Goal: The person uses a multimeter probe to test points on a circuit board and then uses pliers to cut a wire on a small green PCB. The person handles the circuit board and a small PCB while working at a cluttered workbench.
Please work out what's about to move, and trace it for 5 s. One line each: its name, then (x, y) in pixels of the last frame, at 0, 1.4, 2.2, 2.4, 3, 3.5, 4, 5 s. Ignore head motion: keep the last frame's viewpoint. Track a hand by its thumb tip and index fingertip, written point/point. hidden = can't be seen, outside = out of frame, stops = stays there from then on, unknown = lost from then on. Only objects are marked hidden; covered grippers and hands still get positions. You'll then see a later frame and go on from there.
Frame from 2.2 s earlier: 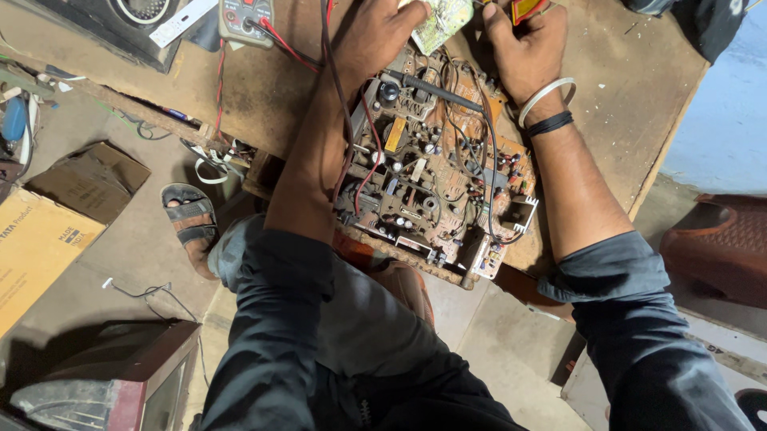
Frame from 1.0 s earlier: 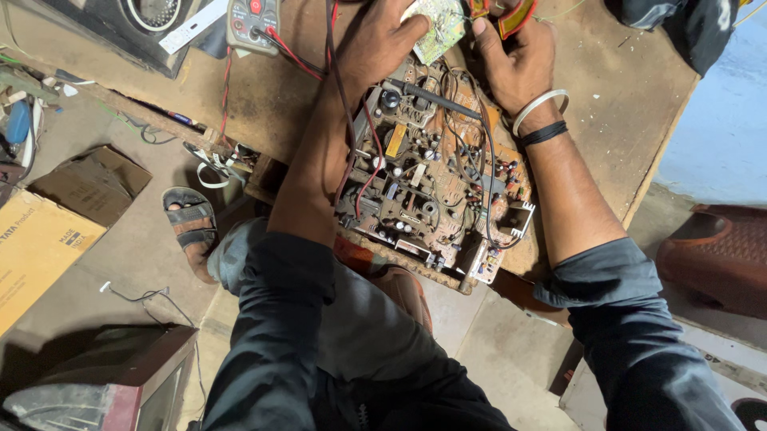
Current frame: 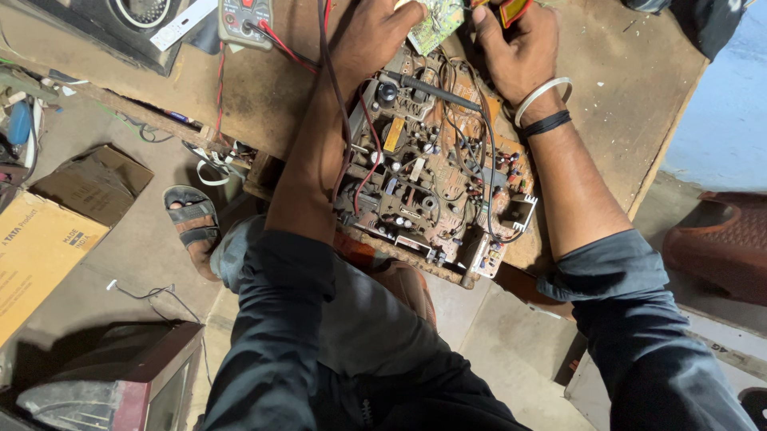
red and yellow pliers: (505, 8) (487, 13) (497, 10) (495, 11) stops

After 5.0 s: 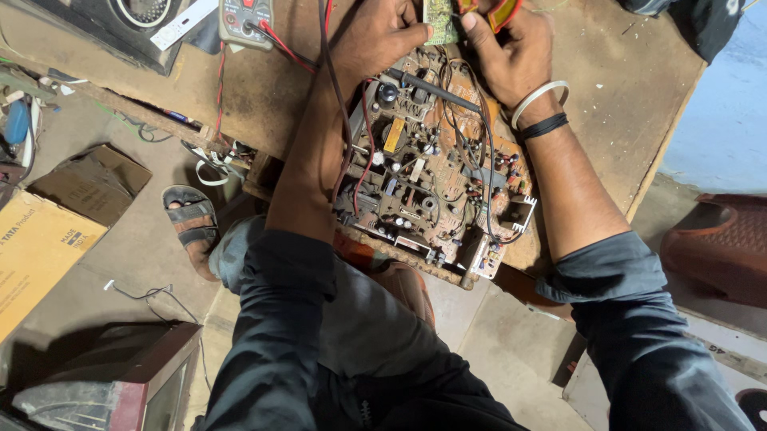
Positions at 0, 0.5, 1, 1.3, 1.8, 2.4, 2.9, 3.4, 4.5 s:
small green circuit board: (440, 20) (442, 20) (444, 21) (442, 22) (444, 22) (443, 19) (441, 20) (439, 18) (389, 23)
left hand: (429, 31)/(414, 37) (427, 32)/(414, 37) (427, 31)/(412, 40) (428, 30)/(413, 38) (428, 32)/(414, 40) (429, 30)/(424, 24) (427, 30)/(415, 31) (431, 30)/(441, 5) (379, 32)/(375, 42)
right hand: (471, 18)/(473, 14) (471, 16)/(474, 14) (474, 14)/(479, 21) (474, 15)/(481, 26) (477, 15)/(483, 27) (476, 15)/(486, 25) (474, 14)/(481, 21) (470, 16)/(475, 9) (473, 47)/(476, 27)

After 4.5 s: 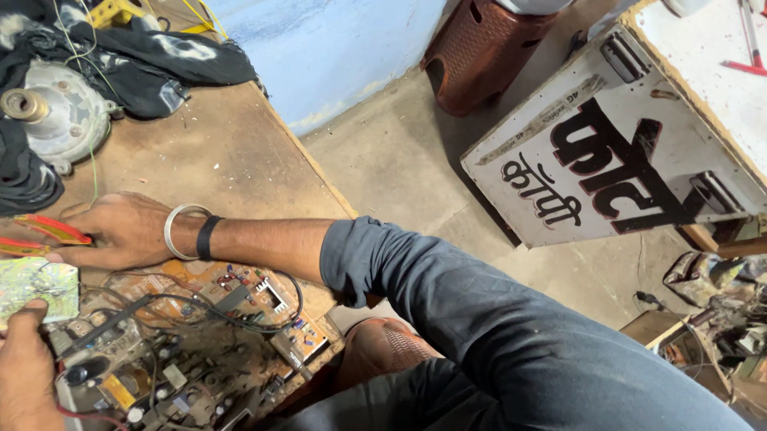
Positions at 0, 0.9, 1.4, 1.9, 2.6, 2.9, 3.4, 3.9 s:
small green circuit board: (38, 291) (31, 266) (15, 284) (28, 225) outside outside outside outside
red and yellow pliers: (36, 236) (44, 220) (25, 242) (37, 198) outside outside outside outside
left hand: (36, 308)/(56, 307) (39, 315)/(28, 299) (8, 298)/outside outside outside outside unknown
right hand: (56, 265)/(50, 247) (38, 241)/(47, 225) (58, 260)/(18, 246) (49, 222)/(28, 206) outside outside outside outside

